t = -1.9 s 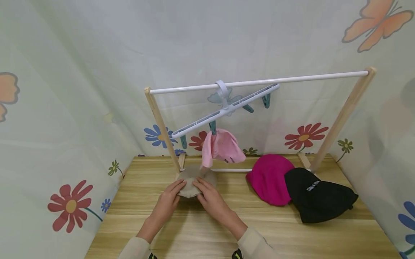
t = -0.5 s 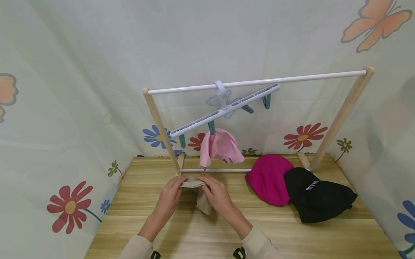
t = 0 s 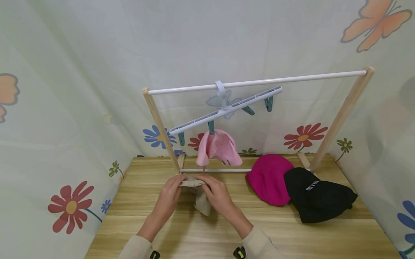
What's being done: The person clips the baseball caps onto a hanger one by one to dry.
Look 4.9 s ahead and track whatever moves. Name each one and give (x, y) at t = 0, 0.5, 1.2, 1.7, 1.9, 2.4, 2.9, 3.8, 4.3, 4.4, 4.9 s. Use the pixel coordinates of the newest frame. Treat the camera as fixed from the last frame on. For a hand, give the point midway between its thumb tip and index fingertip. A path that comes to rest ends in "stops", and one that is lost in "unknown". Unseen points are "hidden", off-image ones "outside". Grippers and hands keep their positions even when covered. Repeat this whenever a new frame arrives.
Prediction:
left hand: (188, 179) (187, 179) (187, 177) (187, 175) (185, 175) (184, 174) (184, 172) (186, 169) (185, 167) (186, 167) (184, 164)
right hand: (202, 179) (202, 178) (202, 176) (202, 175) (201, 175) (200, 174) (200, 173) (201, 174) (201, 170) (201, 169) (201, 164)

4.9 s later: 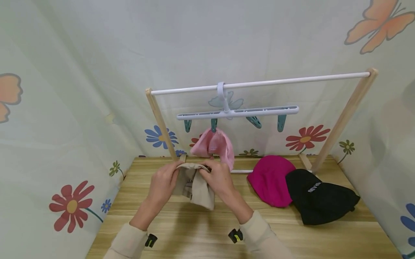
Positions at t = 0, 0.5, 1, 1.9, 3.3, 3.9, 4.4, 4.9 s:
beige baseball cap: (195, 186) (195, 183) (199, 181) (203, 179) (193, 177) (187, 180) (184, 177) (180, 175)
left hand: (185, 164) (185, 163) (192, 163) (196, 161) (188, 156) (183, 157) (183, 155) (181, 152)
right hand: (202, 165) (203, 163) (208, 162) (212, 161) (204, 160) (199, 160) (199, 158) (196, 156)

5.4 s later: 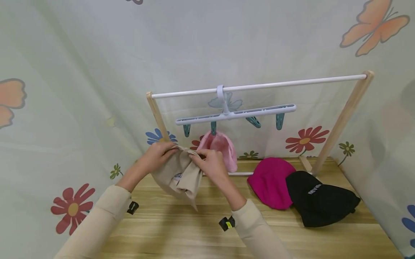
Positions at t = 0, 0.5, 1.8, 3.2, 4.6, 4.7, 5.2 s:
beige baseball cap: (178, 174) (182, 170) (187, 174) (191, 176) (187, 176) stops
left hand: (182, 150) (187, 141) (190, 124) (192, 133) (192, 138) stops
right hand: (195, 155) (201, 151) (205, 156) (207, 155) (205, 154) stops

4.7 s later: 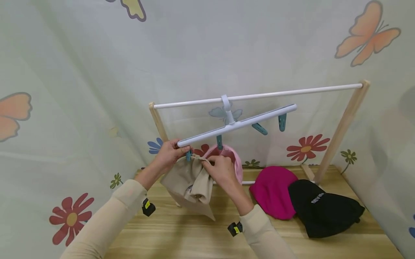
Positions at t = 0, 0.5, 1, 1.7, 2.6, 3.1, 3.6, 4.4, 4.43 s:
beige baseball cap: (188, 183) (188, 184) (189, 183) (191, 177) (197, 173) (200, 171) stops
left hand: (194, 146) (194, 146) (195, 148) (195, 147) (193, 151) (191, 156) (198, 168) (216, 185) (217, 186)
right hand: (207, 161) (206, 161) (206, 161) (206, 162) (215, 167) (216, 174) (221, 184) (236, 196) (237, 196)

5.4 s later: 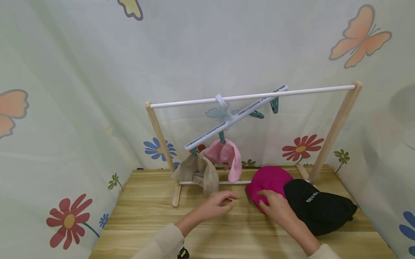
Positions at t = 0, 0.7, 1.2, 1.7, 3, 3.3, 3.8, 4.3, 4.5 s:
left hand: (240, 199) (252, 203) (255, 199) (261, 199) (266, 200) (266, 201) (266, 201) (267, 199) (267, 198)
right hand: (260, 196) (266, 198) (270, 203) (270, 204) (277, 206) stops

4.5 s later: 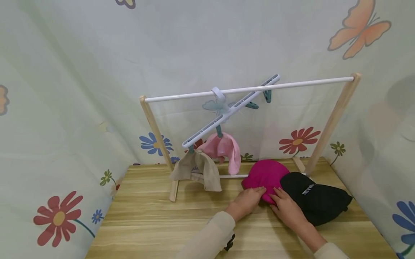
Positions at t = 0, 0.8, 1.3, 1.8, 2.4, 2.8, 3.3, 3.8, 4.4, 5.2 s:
magenta baseball cap: (266, 178) (266, 177) (267, 179) (267, 182) (267, 187) (269, 189) (270, 188) (271, 187) (274, 182) (276, 171)
left hand: (264, 191) (261, 184) (259, 181) (258, 179) (259, 175) (261, 172) (260, 170) (258, 168) (262, 162) (262, 151)
right hand: (272, 198) (272, 191) (272, 187) (273, 185) (273, 182) (275, 178) (277, 175) (277, 172) (280, 165) (279, 154)

